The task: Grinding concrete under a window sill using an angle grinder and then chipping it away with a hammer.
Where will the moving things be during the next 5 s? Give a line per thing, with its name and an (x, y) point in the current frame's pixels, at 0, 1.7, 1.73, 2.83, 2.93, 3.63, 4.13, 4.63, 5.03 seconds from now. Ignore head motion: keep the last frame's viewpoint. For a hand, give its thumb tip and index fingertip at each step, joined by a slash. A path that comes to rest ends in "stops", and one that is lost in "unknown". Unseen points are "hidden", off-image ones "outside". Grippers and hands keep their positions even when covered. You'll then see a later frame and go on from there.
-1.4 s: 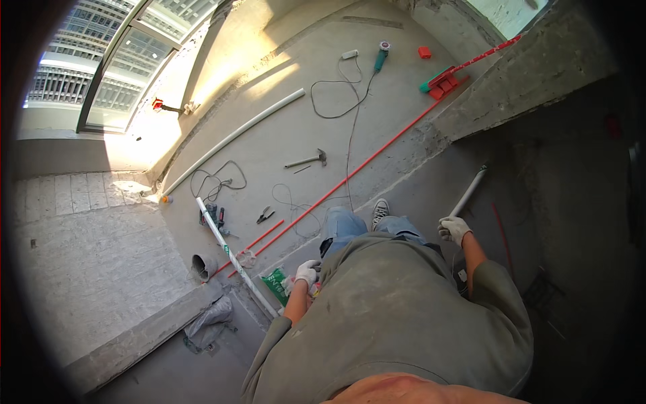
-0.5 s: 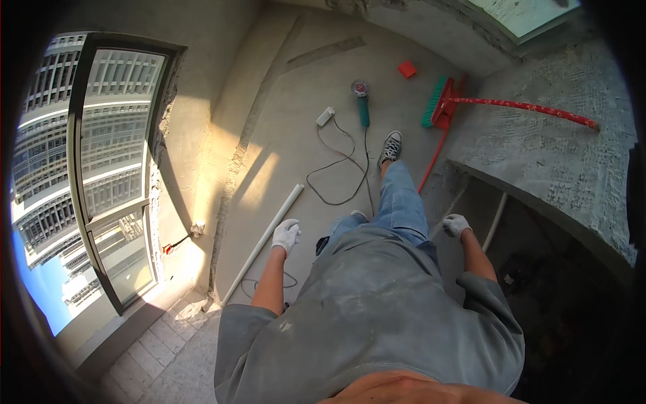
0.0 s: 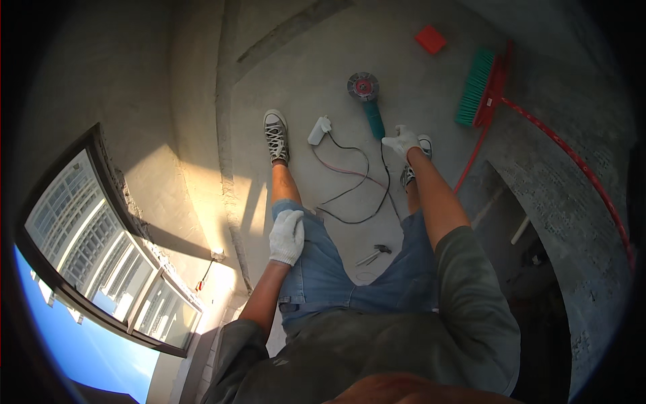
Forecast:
teal angle grinder: (370, 107) outside outside outside outside outside outside outside outside
left hand: (300, 222)/(300, 215) (204, 56)/(214, 58) (215, 29)/(225, 31) outside outside (276, 9)/outside (274, 1)/outside outside outside
right hand: (385, 141)/(396, 130) outside outside outside outside outside outside outside outside

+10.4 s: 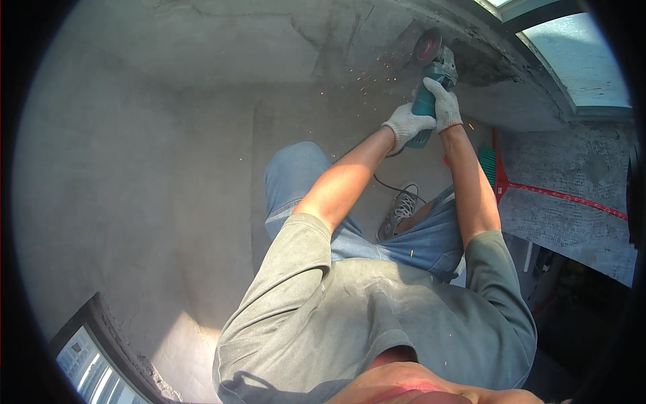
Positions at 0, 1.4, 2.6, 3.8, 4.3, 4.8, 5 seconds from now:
teal angle grinder: (431, 88) (431, 88) (420, 99) (423, 82) stops

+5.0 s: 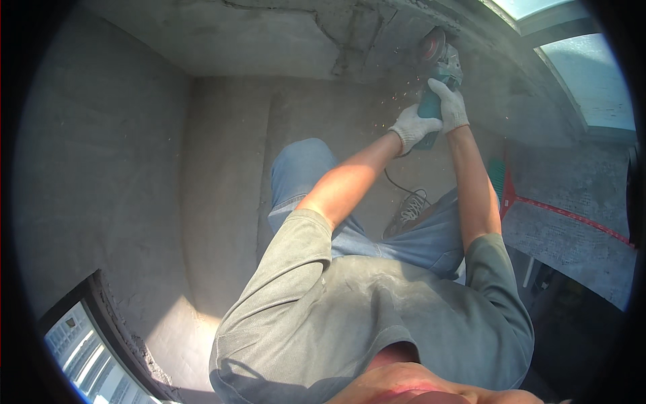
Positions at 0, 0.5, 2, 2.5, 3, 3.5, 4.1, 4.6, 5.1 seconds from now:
teal angle grinder: (437, 88) (437, 88) (437, 88) (436, 88) (436, 87) (435, 88) (481, 136) (493, 174) (491, 172)
left hand: (442, 125)/(437, 115) (441, 125)/(437, 114) (441, 125)/(436, 113) (440, 125)/(436, 113) (440, 124)/(435, 113) (440, 124)/(435, 114) (473, 184)/(467, 165) (478, 218)/(469, 199) (474, 217)/(461, 199)
right hand: (432, 81)/(432, 77) (432, 81)/(432, 78) (431, 81)/(432, 78) (431, 80)/(432, 77) (431, 81)/(431, 77) (430, 80)/(431, 78) (478, 136)/(471, 129) (501, 170)/(485, 159) (499, 166)/(482, 157)

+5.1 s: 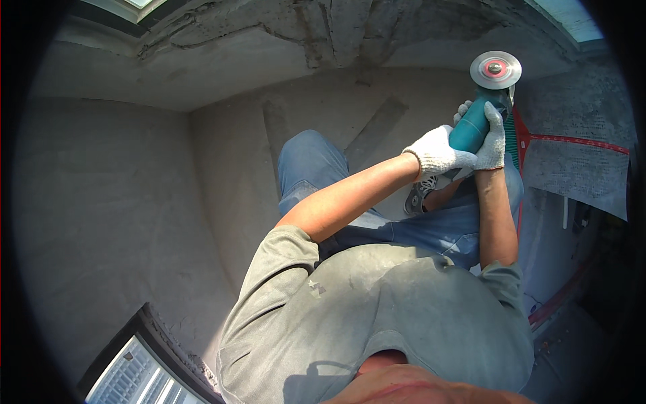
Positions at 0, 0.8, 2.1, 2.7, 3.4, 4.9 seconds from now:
teal angle grinder: (480, 115) (401, 94) (400, 78) stops
left hand: (474, 166)/(459, 152) (412, 109)/(411, 110) (415, 98)/(413, 97) stops
right hand: (487, 107)/(469, 103) (393, 79)/(394, 87) (393, 71)/(395, 73) stops

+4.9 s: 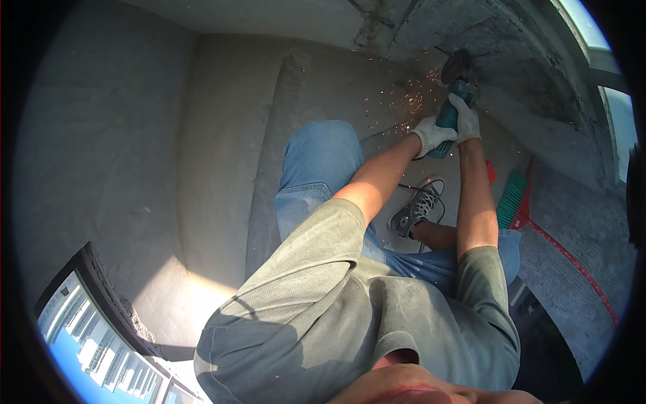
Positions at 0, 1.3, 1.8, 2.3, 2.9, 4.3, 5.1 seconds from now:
teal angle grinder: (454, 103) (454, 102) (452, 103) (455, 129) (443, 111) (446, 96) (445, 94)
left hand: (456, 137)/(452, 132) (457, 137)/(454, 131) (455, 135)/(453, 131) (453, 164)/(448, 156) (448, 137)/(441, 130) (448, 127)/(445, 121) (447, 126)/(444, 121)
right hand: (452, 95)/(451, 97) (452, 94)/(451, 94) (450, 94)/(450, 95) (451, 121)/(448, 122) (446, 96)/(440, 96) (444, 85)/(440, 88) (443, 84)/(440, 85)

